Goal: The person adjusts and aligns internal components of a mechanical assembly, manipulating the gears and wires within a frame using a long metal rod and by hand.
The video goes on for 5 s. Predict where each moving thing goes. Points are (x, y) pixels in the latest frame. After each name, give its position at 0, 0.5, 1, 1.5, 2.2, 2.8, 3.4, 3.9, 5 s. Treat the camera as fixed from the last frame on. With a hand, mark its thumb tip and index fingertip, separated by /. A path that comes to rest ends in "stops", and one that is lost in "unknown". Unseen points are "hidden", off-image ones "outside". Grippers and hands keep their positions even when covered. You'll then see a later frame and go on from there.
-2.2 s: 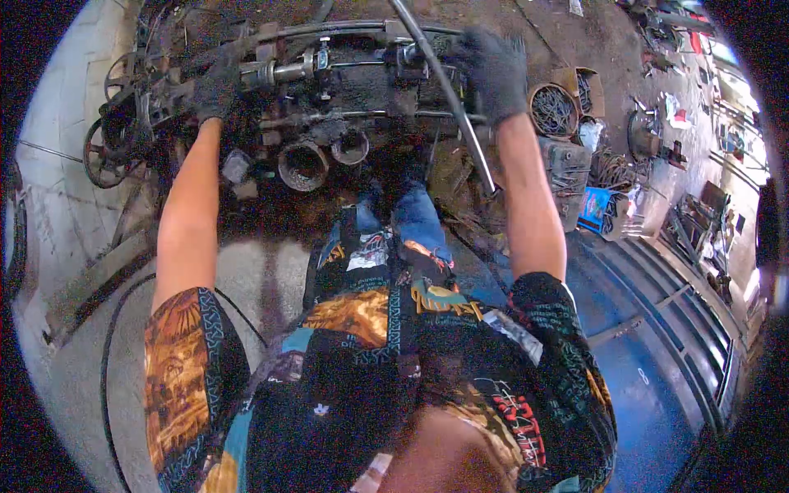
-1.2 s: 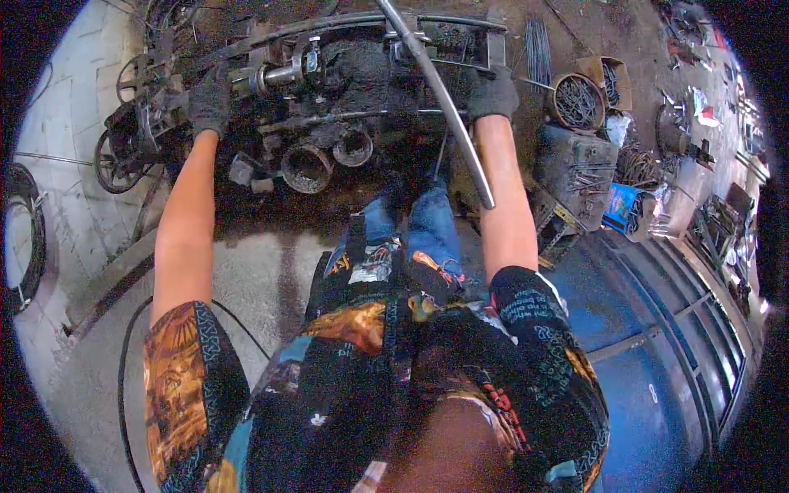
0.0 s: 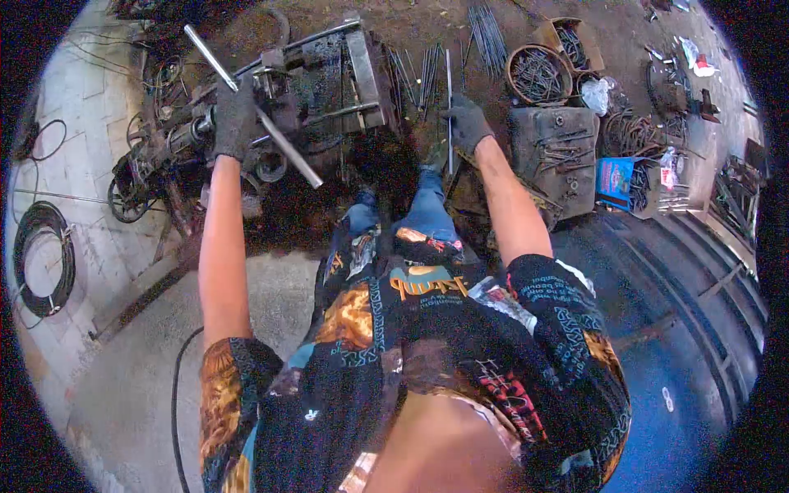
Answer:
long chrome vise handle bar: (254, 107) (249, 81) (258, 76) (275, 85) (321, 78) (323, 73) (333, 71) (344, 54) (187, 135)
thin steel rod: (450, 111) (432, 93) hidden hidden hidden hidden hidden hidden hidden
thin steel rod: hidden hidden hidden hidden hidden hidden (554, 145) (563, 136) (398, 95)
left hand: (246, 92)/(231, 80) (239, 92)/(222, 92) (239, 95)/(225, 97) (220, 101)/(213, 93) (214, 89)/(212, 94) (215, 89)/(210, 92) (221, 86)/(216, 91) (230, 99)/(219, 83) (234, 75)/(222, 73)
right hand: (444, 111)/(443, 102) (423, 93)/(427, 91) (428, 129)/(431, 130) (485, 159)/(485, 158) (540, 156)/(540, 158) (540, 163)/(543, 167) (545, 142)/(542, 146) (545, 150)/(547, 150) (415, 148)/(419, 148)

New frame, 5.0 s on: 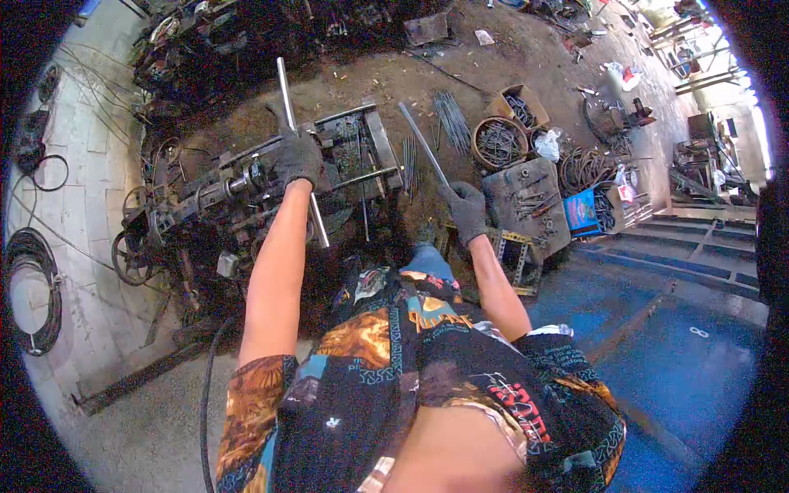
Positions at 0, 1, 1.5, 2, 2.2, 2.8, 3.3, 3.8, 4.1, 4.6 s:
long chrome vise handle bar: (300, 150) (295, 153) (295, 168) (296, 172) (297, 171) (304, 169) (303, 169) (307, 170) (313, 170) (295, 152)
thin steel rod: (429, 153) (382, 154) (365, 146) (351, 151) (345, 148) (316, 155) (315, 157) (313, 158) (318, 156) (326, 153)
left hand: (307, 130)/(292, 129) (307, 144)/(293, 148) (308, 173)/(297, 180) (309, 172)/(299, 180) (310, 166)/(301, 178) (313, 168)/(310, 174) (312, 166)/(308, 173) (318, 163)/(312, 175) (327, 163)/(318, 180) (310, 130)/(301, 148)
right hand: (445, 189)/(447, 190) (418, 174)/(418, 169) (400, 147)/(399, 144) (378, 147)/(376, 143) (368, 144)/(364, 140) (339, 147)/(332, 140) (345, 146)/(336, 139) (348, 151)/(339, 145) (350, 149)/(342, 144) (354, 148)/(343, 143)

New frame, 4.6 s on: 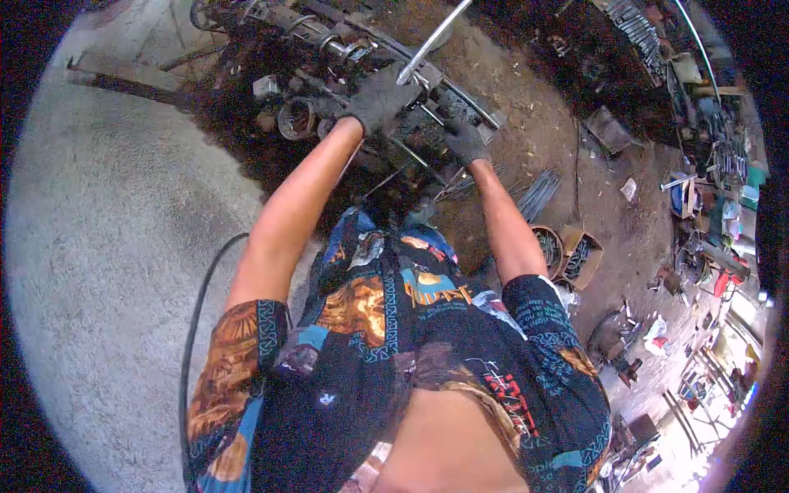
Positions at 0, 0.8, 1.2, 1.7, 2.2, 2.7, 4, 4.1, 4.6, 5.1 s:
long chrome vise handle bar: (398, 84) (422, 98) (416, 98) (423, 100) (433, 108) (373, 63) (447, 87) (447, 83) (397, 78) (400, 77)
thin steel rod: (425, 110) (438, 120) (431, 115) (435, 109) stops
dark sliding vise carriage: (411, 99) (411, 99) (411, 99) (411, 99) (420, 104) (379, 74) (433, 105) stops
left hand: (426, 86)/(405, 87) (452, 91)/(426, 99) (446, 97)/(428, 98) (373, 97)/(377, 86) (283, 53)/(285, 49) (274, 46)/(274, 41) (313, 17)/(320, 9) (317, 18)/(324, 9) (312, 13)/(318, 6) (320, 20)/(322, 6)
right hand: (446, 133)/(445, 120) (456, 137)/(456, 128) (456, 137)/(458, 126) (475, 89)/(481, 70) (470, 83)/(472, 69) (317, 89)/(348, 58) (381, 157)/(379, 172) (376, 154)/(374, 170) (350, 77)/(333, 85) (357, 115)/(350, 108)

